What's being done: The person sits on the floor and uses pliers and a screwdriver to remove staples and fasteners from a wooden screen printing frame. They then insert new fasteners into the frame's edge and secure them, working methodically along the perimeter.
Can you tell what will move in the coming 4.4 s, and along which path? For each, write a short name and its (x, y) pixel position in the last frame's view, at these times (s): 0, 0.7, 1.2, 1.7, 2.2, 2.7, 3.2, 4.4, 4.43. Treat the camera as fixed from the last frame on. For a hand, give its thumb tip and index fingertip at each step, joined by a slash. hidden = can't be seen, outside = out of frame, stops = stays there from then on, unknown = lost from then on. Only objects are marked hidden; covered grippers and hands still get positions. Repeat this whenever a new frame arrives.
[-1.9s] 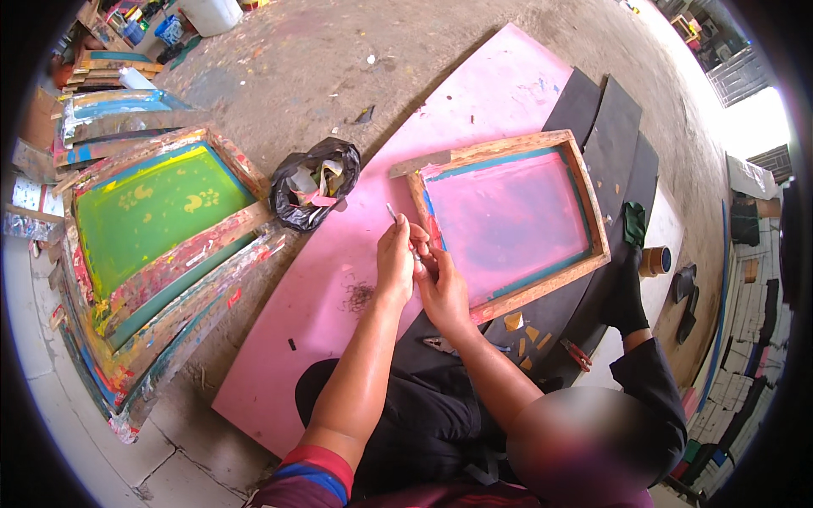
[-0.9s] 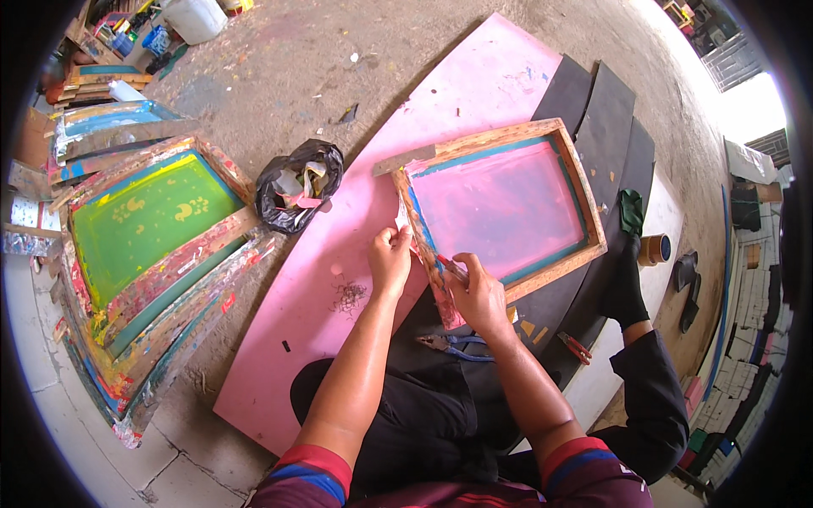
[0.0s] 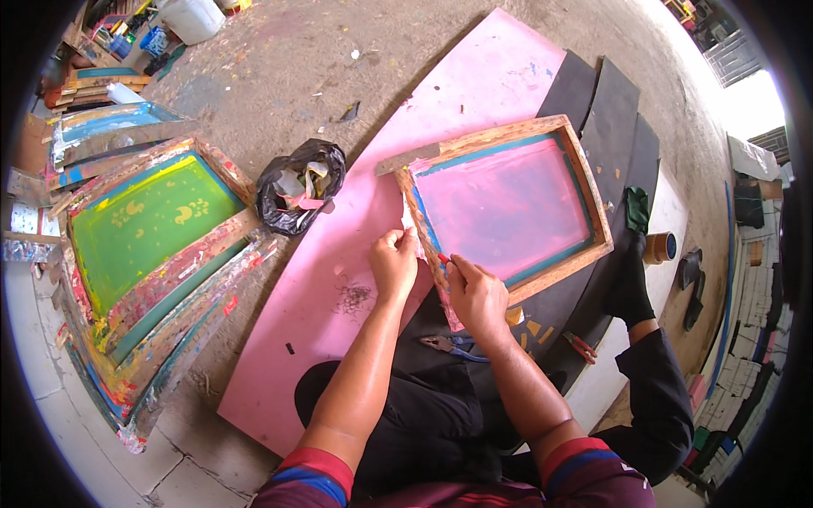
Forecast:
red-handled screwdriver: (445, 259) (433, 214) (427, 188) (465, 245) (440, 199) (390, 221) (378, 183) (318, 182) (322, 185)
paint-stained pink and white strip: (409, 224) (407, 226) (399, 219) (401, 222) (412, 219) (371, 229) (365, 217) (302, 199) (303, 201)
left hand: (412, 226)/(413, 240) (412, 229)/(413, 245) (405, 228)/(407, 238) (411, 232)/(415, 238) (411, 226)/(409, 227) (364, 213)/(374, 217) (352, 213)/(360, 213) (300, 211)/(310, 198) (298, 209)/(306, 196)
right hand: (452, 266)/(456, 261) (442, 216)/(445, 213) (439, 192)/(442, 191) (452, 264)/(464, 264) (420, 214)/(417, 214) (381, 232)/(377, 218) (355, 210)/(359, 209) (315, 213)/(316, 185) (318, 214)/(320, 184)

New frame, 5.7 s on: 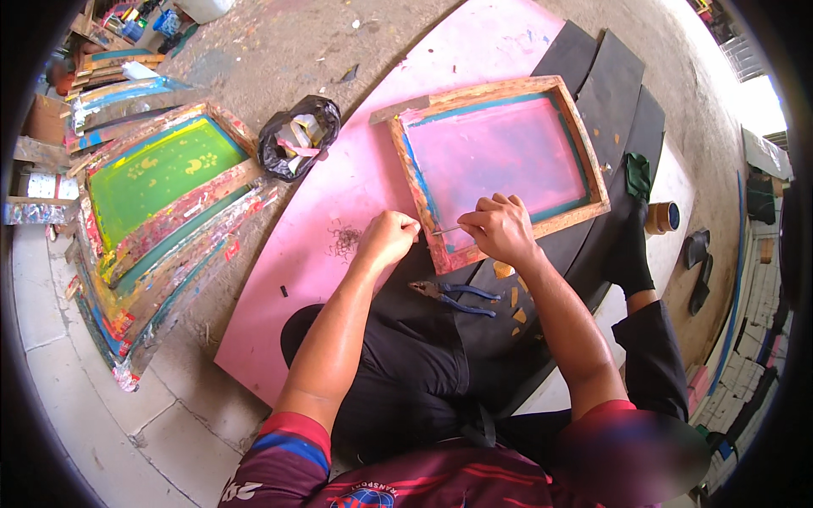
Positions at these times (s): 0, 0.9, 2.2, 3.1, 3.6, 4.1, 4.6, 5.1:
red-handled screwdriver: (457, 229) (449, 225) (465, 239) (469, 250) (471, 250) (491, 256) (476, 242) (468, 244)
left hand: (415, 224)/(412, 229) (426, 219)/(412, 232) (430, 221)/(416, 232) (427, 217)/(413, 232) (428, 213)/(414, 228) (435, 225)/(426, 222) (440, 258)/(444, 253) (428, 257)/(428, 249)
right hand: (468, 225)/(466, 224) (459, 222)/(456, 223) (479, 233)/(472, 235) (483, 249)/(477, 248) (485, 252)/(479, 250) (493, 260)/(496, 257) (476, 243)/(480, 242) (469, 246)/(472, 244)

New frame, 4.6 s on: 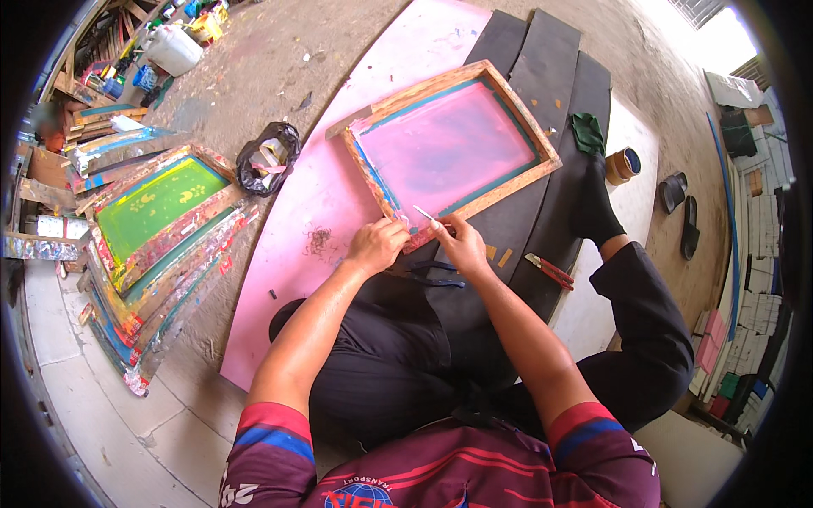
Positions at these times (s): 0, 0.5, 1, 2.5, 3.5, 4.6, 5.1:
red-handled screwdriver: (434, 224) (428, 227) (427, 232) (434, 224) (376, 168) (359, 177) (357, 170)
short paint-stained pink strip: (403, 222) (397, 229) (395, 224) (403, 239) (343, 170) (336, 187) (330, 175)
left hand: (404, 243)/(406, 238) (393, 245)/(392, 237) (397, 223)/(379, 238) (396, 229)/(394, 241) (349, 183)/(355, 181) (335, 178)/(344, 181) (325, 176)/(332, 177)
right hand: (433, 223)/(440, 223) (426, 227)/(434, 227) (423, 240)/(435, 232) (423, 227)/(430, 232) (361, 179)/(371, 185) (351, 183)/(347, 176) (338, 181)/(342, 176)

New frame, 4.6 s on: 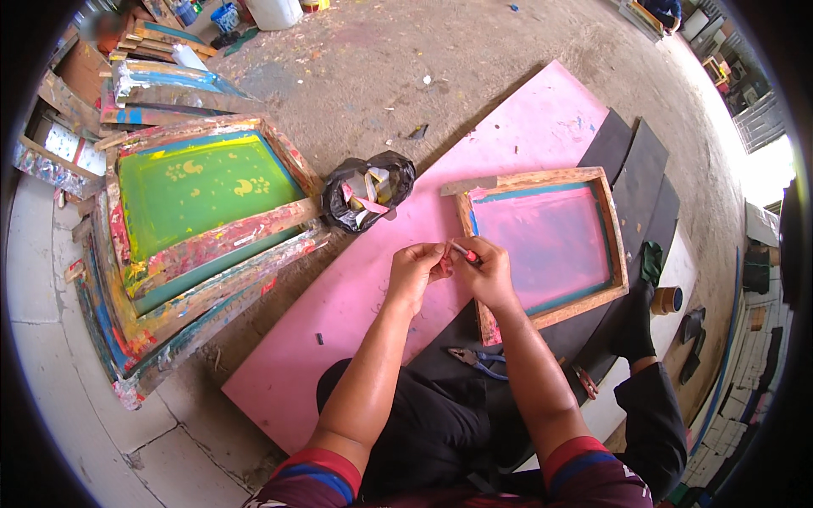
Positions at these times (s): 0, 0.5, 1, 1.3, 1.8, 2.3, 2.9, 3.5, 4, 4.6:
red-handled screwdriver: (467, 254) (463, 241) (433, 223) (408, 200) (368, 192) (457, 218) (479, 274) (470, 273) (492, 292) (490, 296)
short paint-stained pink strip: (446, 259) (440, 242) (403, 230) (391, 213) hidden hidden hidden hidden hidden hidden
left hand: (440, 243)/(447, 249) (428, 236)/(435, 239) (395, 224)/(400, 229) (365, 220)/(366, 227) (368, 222)/(361, 217) (413, 233)/(408, 228) (461, 270)/(462, 271) (462, 265)/(464, 271) (462, 266)/(462, 272) (468, 270)/(462, 273)
right hand: (456, 256)/(455, 247) (439, 245)/(444, 241) (405, 230)/(408, 229) (395, 198)/(401, 192) (372, 202)/(375, 193) (442, 223)/(453, 225) (475, 272)/(482, 269) (470, 278)/(473, 270) (498, 299)/(494, 284) (492, 305)/(491, 286)

